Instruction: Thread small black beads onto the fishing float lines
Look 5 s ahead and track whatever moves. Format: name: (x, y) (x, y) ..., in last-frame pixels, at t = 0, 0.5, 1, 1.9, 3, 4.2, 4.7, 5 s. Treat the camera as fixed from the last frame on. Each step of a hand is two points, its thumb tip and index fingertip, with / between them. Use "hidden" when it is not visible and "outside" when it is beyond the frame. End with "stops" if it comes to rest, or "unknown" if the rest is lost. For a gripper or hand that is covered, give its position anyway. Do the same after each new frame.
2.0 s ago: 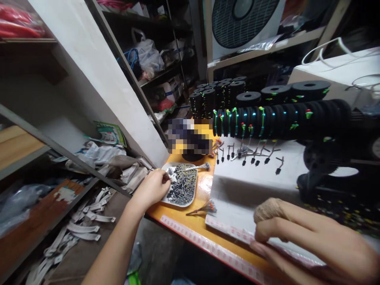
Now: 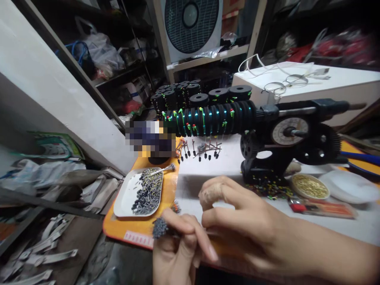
bundle of grey stopper beads on wires: (160, 228) (174, 230) (150, 232) (177, 225) (181, 241) (156, 255) (156, 262) (156, 261)
left hand: (193, 231)/(191, 236) (203, 228)/(203, 229) (176, 219)/(179, 211) (189, 223)/(193, 226) (192, 231)/(195, 236) (171, 240)/(177, 245) (169, 247)/(175, 246) (171, 248)/(177, 247)
right hand: (208, 240)/(205, 237) (234, 154)/(221, 152) (208, 241)/(207, 244) (208, 218)/(202, 228) (204, 233)/(199, 244) (209, 221)/(203, 237) (209, 220)/(202, 240) (215, 218)/(205, 237)

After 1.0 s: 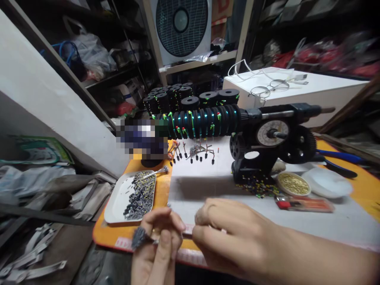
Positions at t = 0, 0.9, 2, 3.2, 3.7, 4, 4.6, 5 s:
bundle of grey stopper beads on wires: (140, 237) (168, 228) (172, 245) (145, 260) (145, 268) (146, 267) (167, 252) (135, 272)
left hand: (166, 222)/(170, 214) (180, 226)/(184, 228) (182, 233)/(186, 238) (161, 244)/(167, 249) (159, 251)/(165, 250) (160, 252)/(167, 251) (177, 237)/(184, 244) (151, 250)/(159, 254)
right hand: (197, 242)/(198, 245) (198, 219)/(192, 230) (194, 235)/(189, 246) (199, 222)/(193, 238) (198, 221)/(192, 242) (205, 219)/(195, 239) (198, 225)/(186, 235) (207, 217)/(204, 232)

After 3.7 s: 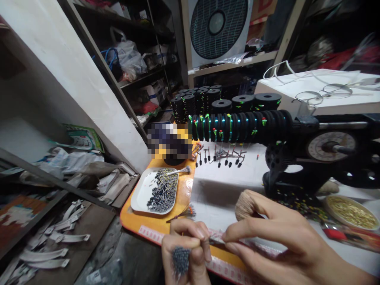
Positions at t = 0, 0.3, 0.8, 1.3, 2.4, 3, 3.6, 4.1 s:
bundle of grey stopper beads on wires: (180, 259) (181, 258) (198, 250) (171, 261) (179, 233) (206, 251) (213, 246) (205, 242)
bundle of orange beads on wires: (188, 212) (188, 212) (188, 212) (188, 212) (198, 216) (222, 225) (217, 228) (218, 226)
left hand: (194, 247)/(199, 248) (196, 248)/(200, 249) (210, 238)/(215, 247) (185, 244)/(190, 250) (192, 219)/(192, 225) (220, 229)/(220, 228) (217, 229)/(228, 230) (228, 225)/(223, 231)
right hand: (234, 228)/(225, 247) (241, 227)/(229, 245) (234, 232)/(221, 239) (243, 226)/(240, 240) (231, 233)/(223, 245) (236, 226)/(232, 237) (232, 230)/(223, 233) (236, 227)/(236, 238)

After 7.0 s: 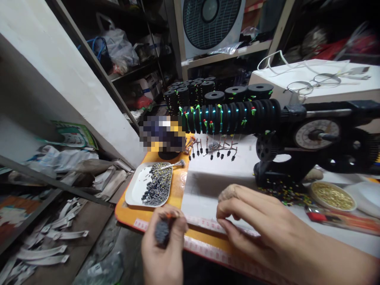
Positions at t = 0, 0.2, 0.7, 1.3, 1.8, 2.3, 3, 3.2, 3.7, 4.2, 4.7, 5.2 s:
bundle of grey stopper beads on wires: (162, 231) (160, 216) (167, 210) (204, 208) (193, 215) (186, 222) (188, 220) (195, 220) (168, 220) (202, 220) (191, 223) (197, 235)
bundle of orange beads on wires: (170, 216) (174, 203) (178, 192) stops
left hand: (180, 212)/(177, 222) (173, 206)/(171, 208) (175, 209)/(180, 203) (214, 210)/(213, 215) (204, 214)/(205, 221) (197, 223)/(202, 241) (199, 222)/(201, 230) (207, 221)/(206, 235) (181, 211)/(185, 215) (211, 223)/(212, 219) (200, 222)/(207, 234) (200, 227)/(208, 248)
right hand: (226, 214)/(220, 223) (227, 212)/(224, 221) (223, 215)/(219, 224) (221, 208)/(214, 212) (222, 215)/(217, 224) (219, 224)/(213, 231) (222, 229)/(212, 230) (222, 222)/(209, 228) (224, 218)/(224, 230) (221, 211)/(217, 222) (223, 211)/(220, 225) (222, 208)/(224, 227)

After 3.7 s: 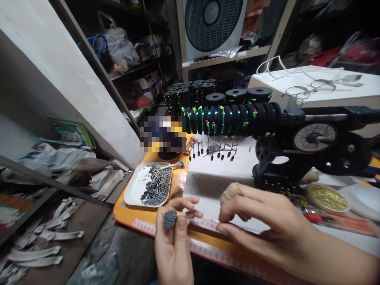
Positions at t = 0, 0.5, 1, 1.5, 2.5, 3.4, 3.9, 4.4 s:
bundle of grey stopper beads on wires: (170, 219) (203, 220) (192, 223) (198, 234) (199, 236) hidden hidden (164, 232)
left hand: (183, 210)/(186, 215) (212, 222)/(212, 218) (201, 221)/(207, 234) (201, 226)/(209, 247) (200, 226)/(205, 241) (181, 252)/(181, 261) unknown
right hand: (226, 218)/(225, 229) (222, 211)/(218, 221) (224, 210)/(222, 224) (224, 208)/(225, 227) (220, 234)/(214, 238) (222, 249)/(204, 244) (224, 261)/(221, 276) (238, 209)/(230, 219)

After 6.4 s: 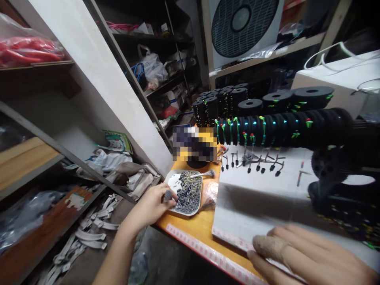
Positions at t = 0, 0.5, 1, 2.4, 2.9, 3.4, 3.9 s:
bundle of grey stopper beads on wires: (168, 196) (162, 186) (172, 210) (203, 248) (201, 257) (210, 265) (244, 232)
small black float holder: hidden (173, 193) (190, 208) (253, 253) (261, 258) hidden hidden
left hand: (173, 199)/(178, 201) (168, 193)/(171, 193) (196, 207)/(196, 210) (255, 257)/(241, 254) (238, 257)/(242, 260) (247, 247)/(242, 252) (254, 239)/(258, 232)

